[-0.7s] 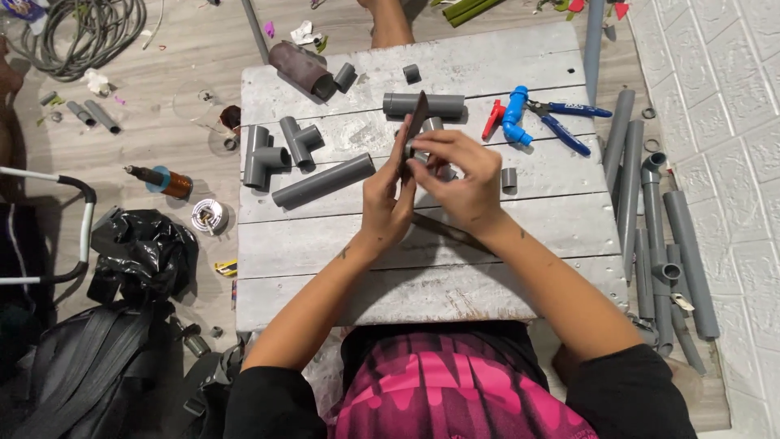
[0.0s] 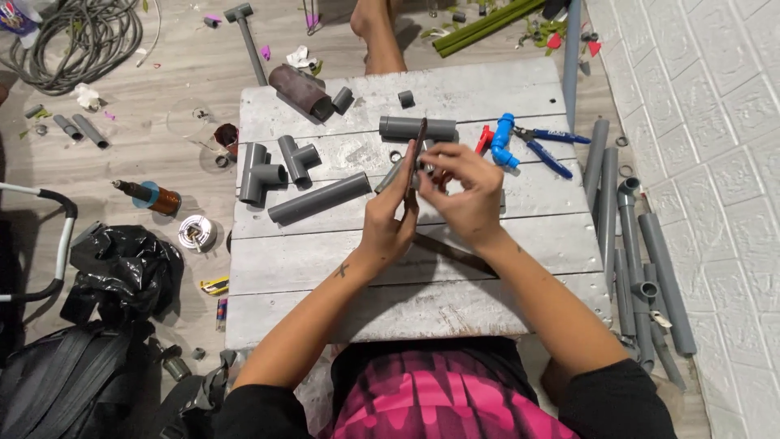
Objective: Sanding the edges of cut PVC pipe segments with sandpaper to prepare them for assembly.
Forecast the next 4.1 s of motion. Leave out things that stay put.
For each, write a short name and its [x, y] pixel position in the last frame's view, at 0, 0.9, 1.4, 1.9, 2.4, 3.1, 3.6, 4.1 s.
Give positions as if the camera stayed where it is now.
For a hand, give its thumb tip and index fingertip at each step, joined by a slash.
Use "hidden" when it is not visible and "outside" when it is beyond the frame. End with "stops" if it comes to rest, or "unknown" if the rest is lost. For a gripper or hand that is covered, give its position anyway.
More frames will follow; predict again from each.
folded brown sandpaper: [417, 154] [417, 153] [417, 151] [420, 155] [424, 170] [397, 218] stops
thin gray PVC ring: [422, 162] [415, 171] [414, 170] [414, 167] [454, 133] [424, 170] stops
left hand: [412, 191]/[409, 152] [414, 191]/[412, 153] [412, 196]/[412, 156] [413, 192]/[413, 150] [400, 195]/[410, 145] [375, 170]/[371, 181] [428, 169]/[412, 117] [218, 194]/[250, 222]
right hand: [418, 172]/[419, 156] [419, 176]/[421, 161] [421, 173]/[424, 158] [420, 169]/[420, 159] [461, 149]/[460, 138] [478, 178]/[476, 196] [663, 150]/[620, 99] [706, 208]/[697, 246]

